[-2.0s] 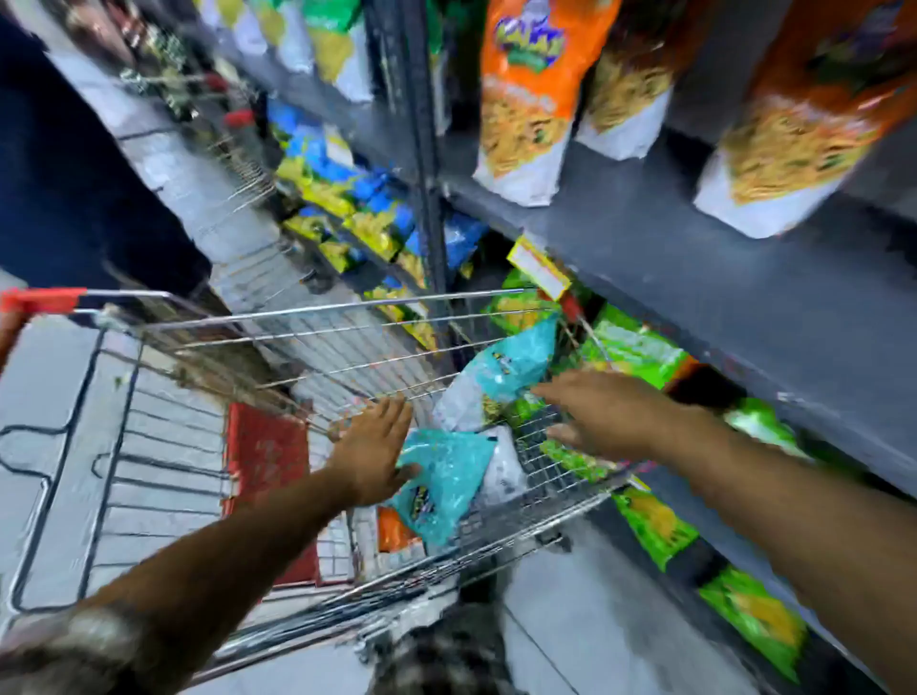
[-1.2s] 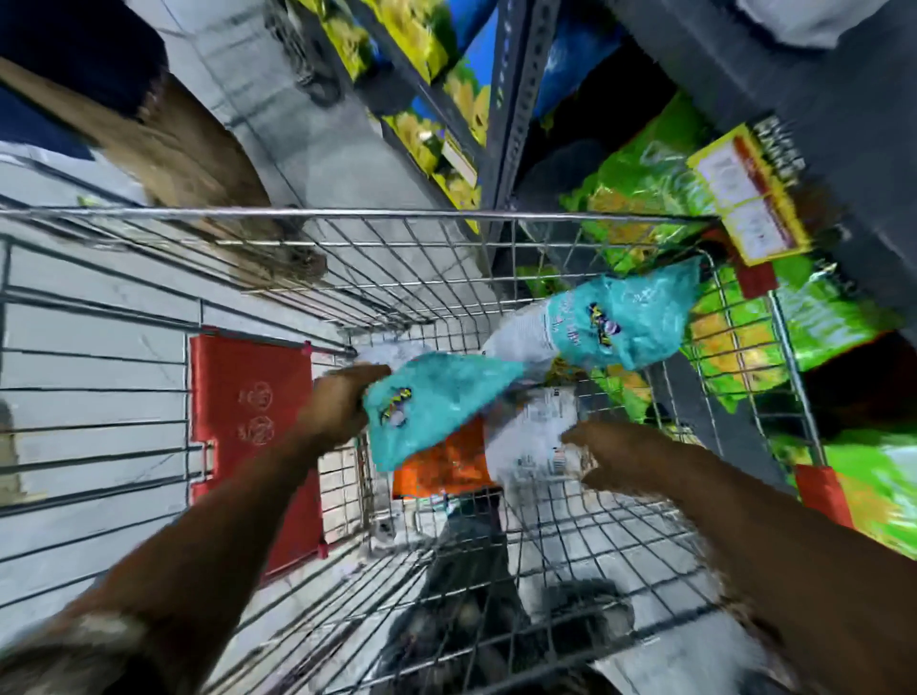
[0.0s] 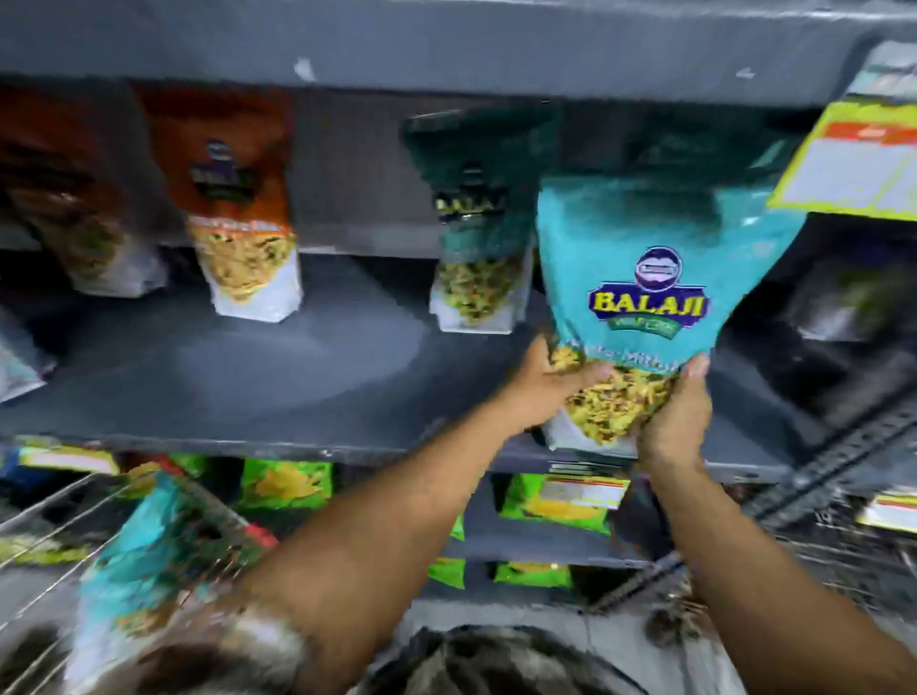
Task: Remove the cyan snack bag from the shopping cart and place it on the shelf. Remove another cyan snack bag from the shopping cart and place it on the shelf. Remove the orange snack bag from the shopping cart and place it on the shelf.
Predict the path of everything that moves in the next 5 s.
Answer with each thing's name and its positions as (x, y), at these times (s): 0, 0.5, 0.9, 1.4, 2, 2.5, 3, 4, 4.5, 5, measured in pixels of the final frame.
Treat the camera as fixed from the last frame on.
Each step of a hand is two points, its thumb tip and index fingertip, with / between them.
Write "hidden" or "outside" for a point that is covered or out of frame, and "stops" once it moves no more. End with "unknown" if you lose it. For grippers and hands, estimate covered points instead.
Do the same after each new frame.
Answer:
cyan Balaji snack bag: (640, 308) (716, 309) hidden hidden hidden (719, 310) stops
cyan Balaji snack bag: (132, 580) (132, 580) (132, 580) (136, 568) outside (131, 375) (519, 307) hidden hidden hidden
left hand: (597, 383)/(576, 342) (635, 376)/(599, 333) (24, 664)/(1, 645) (146, 629)/(85, 619) outside (169, 513)/(157, 438) (502, 407)/(473, 334) outside outside outside
right hand: (687, 357)/(649, 353) (765, 368)/(767, 365) (282, 542)/(276, 507) (164, 582)/(172, 551) (55, 602)/(110, 533) (263, 397)/(243, 404) (566, 343)/(551, 340) (133, 649)/(113, 621) (193, 694)/(147, 692) (123, 675)/(99, 670)

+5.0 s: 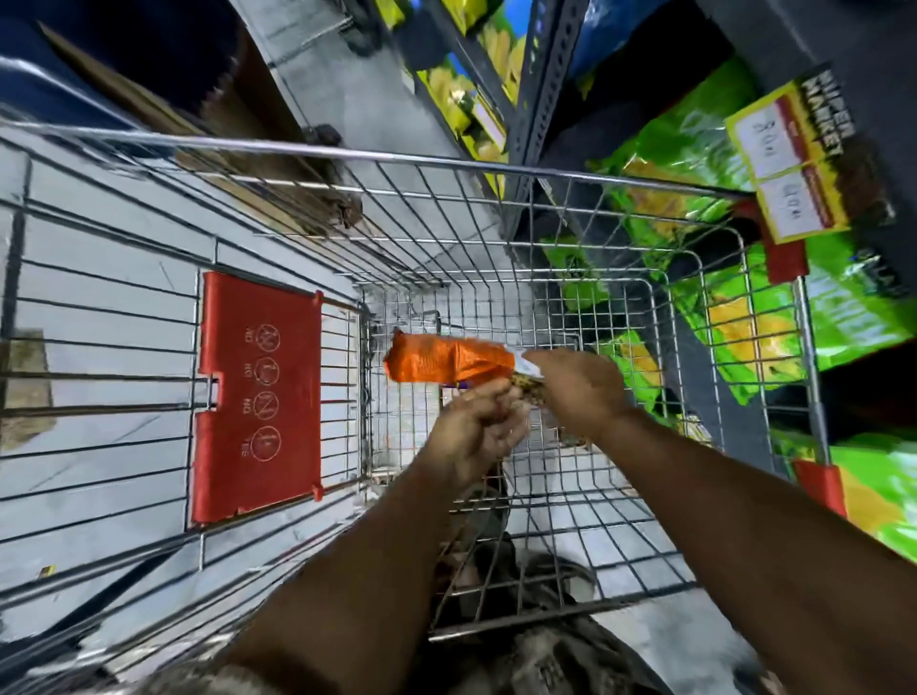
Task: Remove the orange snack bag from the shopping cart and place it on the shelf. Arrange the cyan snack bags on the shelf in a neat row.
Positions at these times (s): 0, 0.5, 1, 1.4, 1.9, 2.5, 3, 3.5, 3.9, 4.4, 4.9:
orange Balaji snack bag: (470, 364) (653, 264) hidden hidden hidden outside stops
left hand: (509, 407)/(513, 389) (618, 371)/(606, 297) outside outside outside outside outside outside outside outside outside
right hand: (539, 379)/(525, 352) (642, 410)/(648, 346) outside unknown

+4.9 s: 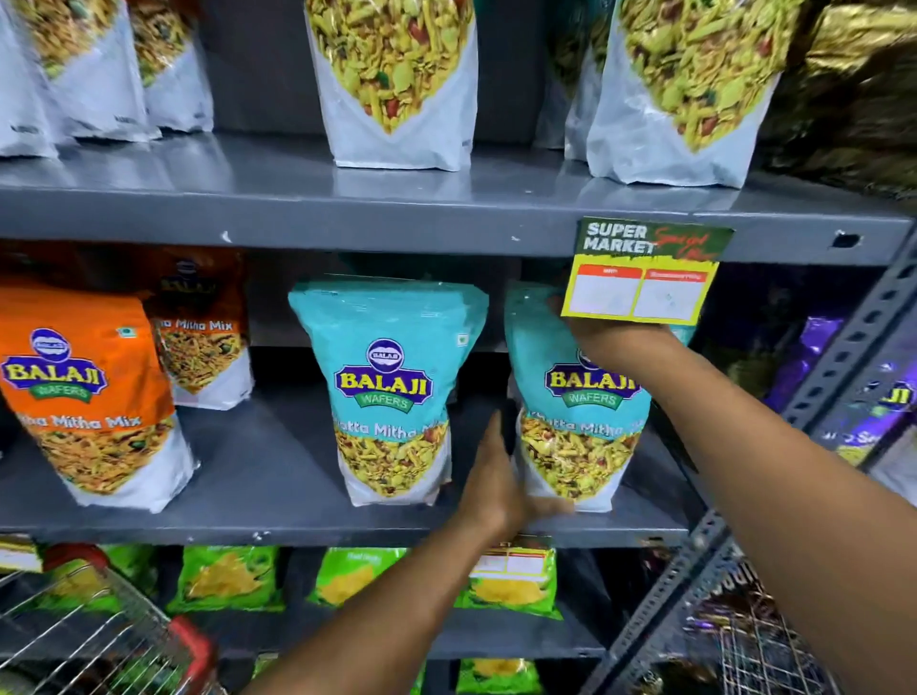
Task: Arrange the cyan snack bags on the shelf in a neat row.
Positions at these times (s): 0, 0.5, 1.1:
left hand: (574, 510)/(523, 426) (582, 495)/(541, 431) (508, 524)/(483, 458)
right hand: (580, 278)/(561, 300) (663, 310)/(692, 299) (598, 468)/(616, 437)

